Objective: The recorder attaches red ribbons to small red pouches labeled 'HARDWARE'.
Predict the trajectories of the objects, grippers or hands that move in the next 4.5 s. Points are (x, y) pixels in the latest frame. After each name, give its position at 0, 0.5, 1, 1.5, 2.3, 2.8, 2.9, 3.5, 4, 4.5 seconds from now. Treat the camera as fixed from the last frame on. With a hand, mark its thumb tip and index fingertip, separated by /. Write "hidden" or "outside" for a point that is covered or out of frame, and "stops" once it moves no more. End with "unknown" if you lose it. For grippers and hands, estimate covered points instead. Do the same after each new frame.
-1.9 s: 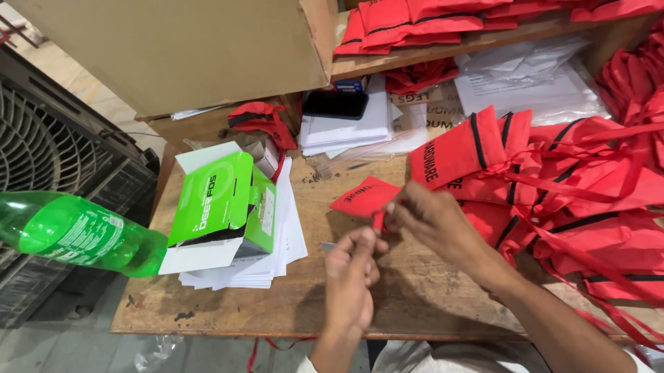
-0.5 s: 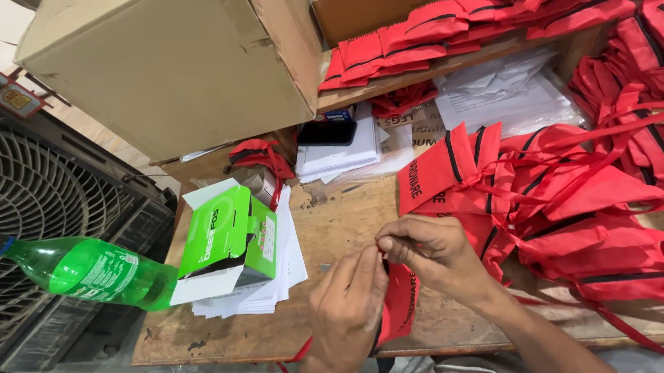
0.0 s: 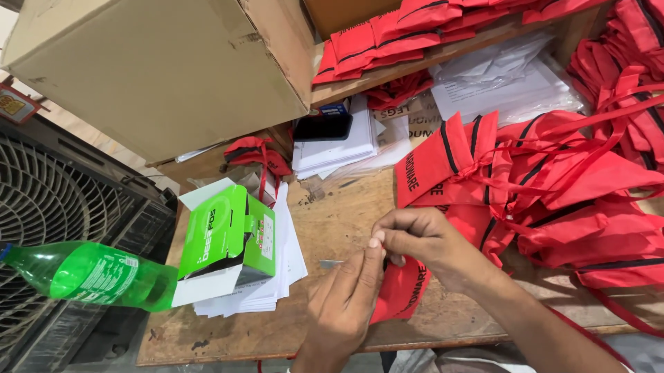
red HARDWARE pouch: (400, 290) (391, 311) (411, 312) (403, 316) (387, 324) (398, 327) (410, 343) (420, 341) (401, 352) (425, 335)
red ribbon: (380, 249) (381, 268) (384, 255) (384, 255) (390, 263) (380, 267) (383, 267) (391, 276) (388, 302) (370, 287)
left hand: (377, 264)/(374, 241) (371, 260)/(379, 263) (369, 255)/(376, 263) (371, 259)/(381, 258) (378, 268)/(389, 271) (362, 268)/(377, 273) (363, 271)/(380, 273) (370, 275)/(380, 279) (379, 293)/(400, 290) (376, 284)/(374, 273)
right hand: (384, 235)/(375, 240) (377, 280)/(373, 269) (397, 265)/(390, 258) (392, 262)/(392, 248) (400, 258)/(395, 248) (398, 268)/(403, 265) (385, 288)/(394, 277) (424, 266)/(420, 273) (390, 299)/(380, 280) (395, 271)/(392, 266)

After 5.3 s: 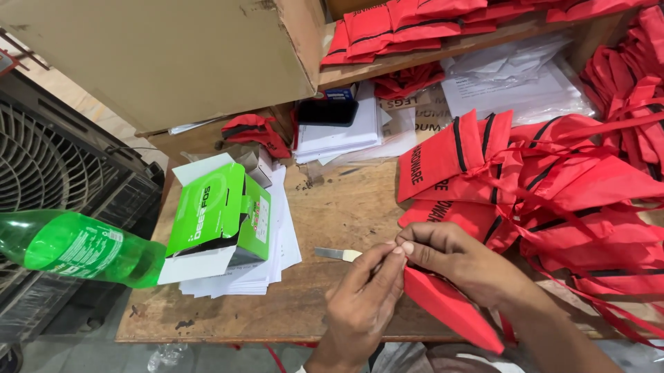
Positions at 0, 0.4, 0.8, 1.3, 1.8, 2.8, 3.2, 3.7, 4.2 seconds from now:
red HARDWARE pouch: (451, 309) (453, 308) (456, 317) (444, 331) (451, 322) (354, 132) (357, 137) stops
red ribbon: (400, 252) (376, 274) (374, 320) (393, 318) (374, 317) (361, 235) (378, 213) (385, 248) (392, 242)
small knife with cream handle: (339, 254) (339, 254) (339, 254) (339, 254) (339, 254) (339, 254) (324, 246) (378, 210) (398, 293)
left hand: (403, 270)/(400, 248) (399, 259)/(397, 254) (396, 263)/(400, 261) (391, 265)/(400, 266) (387, 259)/(393, 259) (349, 299)/(360, 299) (376, 314)/(393, 320) (381, 319)/(396, 326) (399, 330)/(416, 335)
right hand: (406, 244)/(399, 256) (417, 266)/(406, 248) (417, 270)/(413, 261) (416, 279)/(414, 259) (433, 277)/(436, 274) (375, 170)/(363, 164) (358, 253)/(351, 246) (405, 229)/(405, 211) (437, 307)/(415, 285)

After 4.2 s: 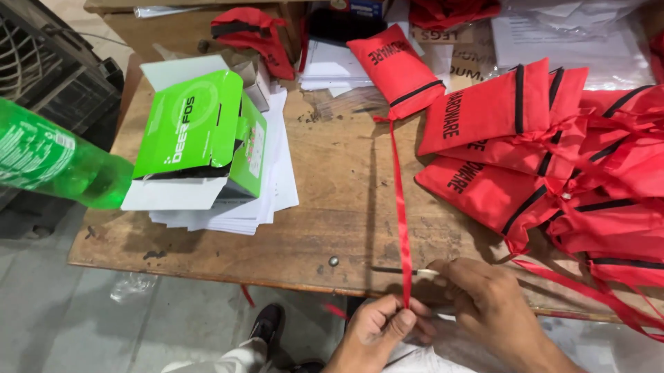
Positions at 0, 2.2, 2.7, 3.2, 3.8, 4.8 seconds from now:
red HARDWARE pouch: (395, 73) (469, 129) (456, 125) stops
red HARDWARE pouch: hidden outside outside (457, 9) (336, 148) (342, 135)
red ribbon: (400, 207) (531, 175) stops
small knife with cream handle: (415, 271) (336, 202) stops
right hand: (454, 292)/(435, 265) (523, 138)/(499, 117) outside unknown

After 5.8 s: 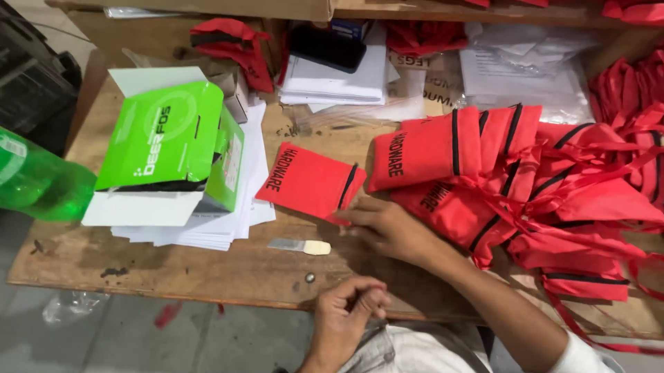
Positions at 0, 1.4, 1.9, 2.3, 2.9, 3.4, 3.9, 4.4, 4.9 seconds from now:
red HARDWARE pouch: (311, 183) (340, 173) (346, 177) (351, 178) (353, 178) (357, 180) (360, 183) stops
long red ribbon: (380, 303) (351, 257) (355, 262) (356, 263) (357, 266) (358, 267) stops
left hand: (379, 296)/(383, 292) (351, 231)/(348, 213) (352, 229)/(347, 215) (355, 235)/(349, 218) (355, 233)/(351, 218) (354, 228)/(349, 218) (354, 230)/(351, 221) stops
right hand: (353, 233)/(343, 219) (361, 202)/(352, 205) (363, 202)/(355, 209) (364, 203)/(356, 211) (364, 207)/(357, 214) (367, 207)/(358, 216) stops

